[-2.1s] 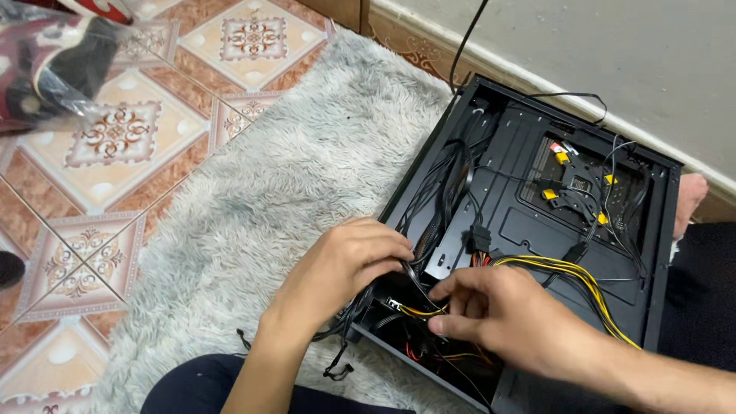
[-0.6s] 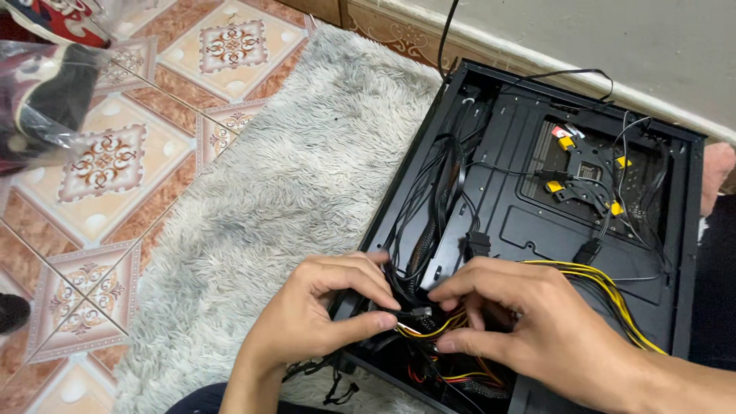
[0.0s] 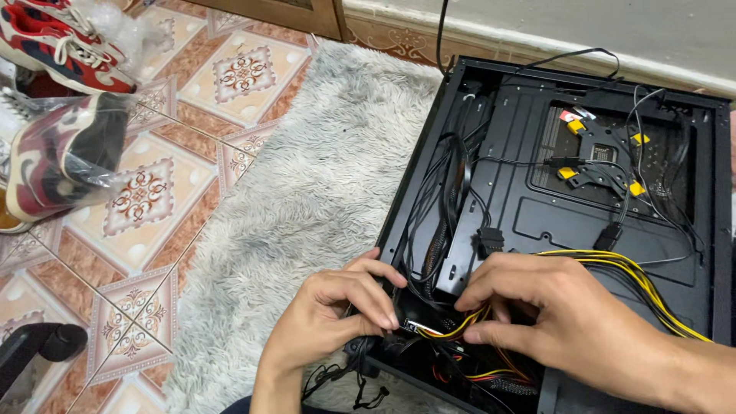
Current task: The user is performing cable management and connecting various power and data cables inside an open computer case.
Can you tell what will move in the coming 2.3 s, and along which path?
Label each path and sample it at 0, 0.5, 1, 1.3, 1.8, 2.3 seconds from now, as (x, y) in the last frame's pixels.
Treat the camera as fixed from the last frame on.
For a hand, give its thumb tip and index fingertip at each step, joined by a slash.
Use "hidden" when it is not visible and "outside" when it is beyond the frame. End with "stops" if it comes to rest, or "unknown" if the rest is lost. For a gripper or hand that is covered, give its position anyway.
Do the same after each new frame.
left hand: (392, 325)/(384, 327) (393, 332)/(388, 329) (394, 333)/(391, 329) (396, 335)/(390, 331) (404, 335)/(401, 327) (448, 313)/(448, 305)
right hand: (463, 340)/(461, 316) (470, 333)/(469, 316) (473, 330)/(471, 318) (473, 330)/(471, 318) (472, 328)/(471, 318) (455, 347)/(460, 311)

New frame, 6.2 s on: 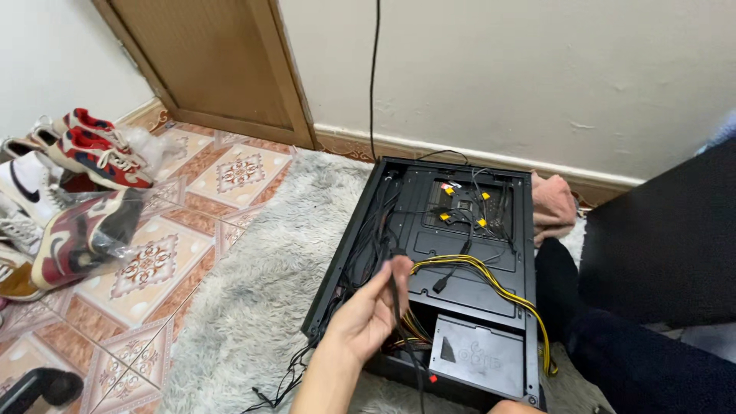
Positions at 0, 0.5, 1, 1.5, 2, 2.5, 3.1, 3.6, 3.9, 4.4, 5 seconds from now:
flat black SATA data cable: (405, 334) (413, 385) (394, 333) (466, 231) (467, 244) (478, 174) (477, 192) (506, 175) (498, 173) (472, 184) (453, 206)
left hand: (386, 265)/(399, 259) (372, 286)/(381, 295) (381, 255)/(374, 238) (383, 233)/(391, 230) (388, 211)/(397, 206) (399, 201)/(399, 196) (396, 177)/(394, 178) (418, 174)/(421, 170) (420, 170)/(426, 163) (475, 297)/(475, 291) (458, 315)/(453, 301)

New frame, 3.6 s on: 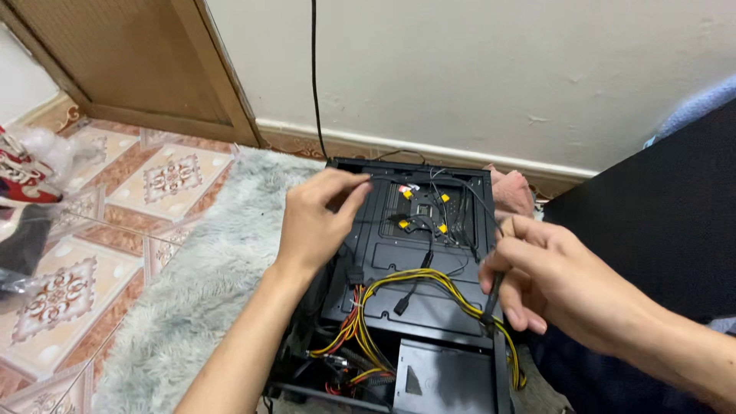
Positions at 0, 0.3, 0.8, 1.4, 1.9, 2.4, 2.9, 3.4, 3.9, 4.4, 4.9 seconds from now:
flat black SATA data cable: (469, 187) (460, 190) (430, 208) (409, 240) (382, 258) (356, 266) (344, 215) (390, 225) (388, 208) (356, 211) (363, 216)
left hand: (367, 188)/(371, 183) (369, 185)/(376, 175) (442, 355)/(441, 341) (422, 390)/(415, 372) outside outside (324, 333)/(325, 326) (328, 325)/(327, 297) (332, 321)/(322, 283) (299, 334)/(292, 302) (312, 383)/(309, 350)
right hand: (484, 256)/(503, 268) (450, 260)/(469, 264) (403, 253)/(448, 258) (387, 216)/(411, 251) (352, 202)/(355, 217) (332, 205)/(336, 218) (380, 242)/(364, 268) (344, 335)/(351, 334) (382, 335)/(369, 318) (325, 343)/(321, 330) (322, 349)/(324, 343)

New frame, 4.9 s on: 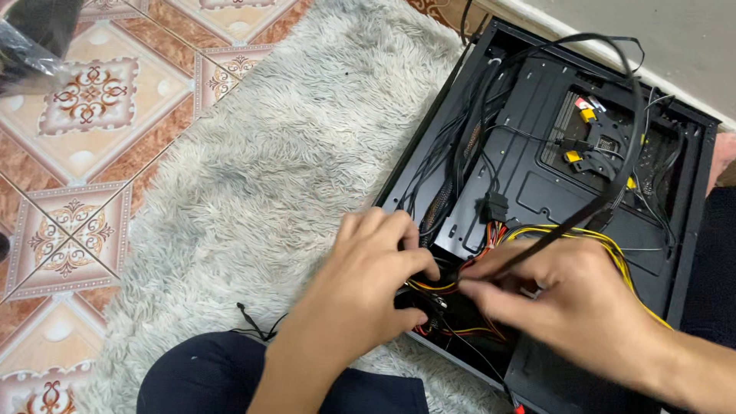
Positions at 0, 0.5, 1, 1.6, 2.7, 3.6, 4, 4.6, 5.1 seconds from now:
flat black SATA data cable: (638, 127) (590, 150) (599, 139) (589, 138) (526, 136) (437, 108) (456, 119) (448, 134) (423, 162)
left hand: (424, 323)/(430, 282) (380, 285)/(392, 256) (378, 288)/(387, 270) (373, 282)/(391, 274) (487, 266)/(482, 250) (446, 181)/(443, 140) (453, 174)/(463, 143) (456, 157)/(450, 134) (439, 202)/(424, 149)
right hand: (466, 297)/(462, 287) (441, 316)/(443, 309) (437, 308)/(435, 297) (437, 300)/(435, 291) (496, 120)/(494, 82) (484, 105)/(463, 87) (496, 97)/(487, 89) (475, 101)/(480, 94) (461, 115)/(463, 102)

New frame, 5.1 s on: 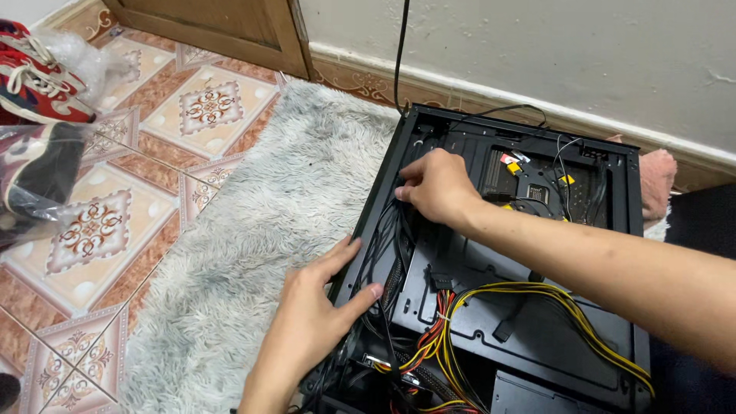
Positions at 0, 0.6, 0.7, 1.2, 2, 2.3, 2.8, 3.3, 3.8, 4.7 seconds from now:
flat black SATA data cable: (379, 236) (366, 263) (366, 263) (366, 263) (364, 276) (359, 280) stops
left hand: (377, 286)/(359, 238) (378, 318)/(343, 251) (376, 319)/(339, 247) (377, 322)/(336, 258) (364, 326)/(350, 306) (364, 319)/(346, 299) (354, 310)/(335, 269) (359, 312)/(339, 275) (372, 331)/(339, 272) (346, 322)/(333, 269)
right hand: (397, 193)/(398, 180) (411, 287)/(404, 280) (403, 323)/(397, 312) (414, 310)/(407, 304) (370, 320)/(371, 304) (369, 326)/(372, 321) (368, 322)/(372, 287) (376, 322)/(378, 307) (382, 295)/(381, 288) (407, 321)/(411, 321)

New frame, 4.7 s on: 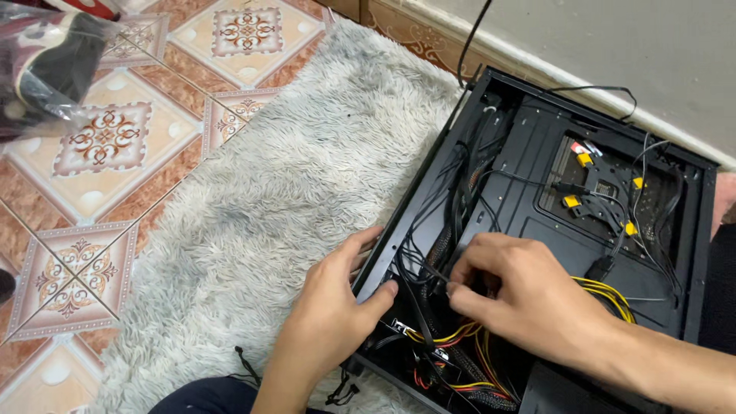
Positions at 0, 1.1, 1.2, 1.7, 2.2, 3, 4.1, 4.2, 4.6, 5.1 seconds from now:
bundle of thin black wires with small connectors: (340, 385) (340, 385) (340, 385) (340, 385) (340, 385) (340, 385) outside outside outside outside
left hand: (391, 285)/(381, 227) (400, 269)/(386, 229) (398, 265)/(386, 232) (402, 265)/(391, 235) (409, 276)/(390, 236) (361, 335)/(352, 301) outside outside outside unknown
right hand: (456, 295)/(459, 296) (419, 310)/(422, 307) (418, 308)/(414, 301) (421, 275)/(405, 263) (549, 284)/(528, 271) (664, 399)/(636, 382) outside outside outside outside

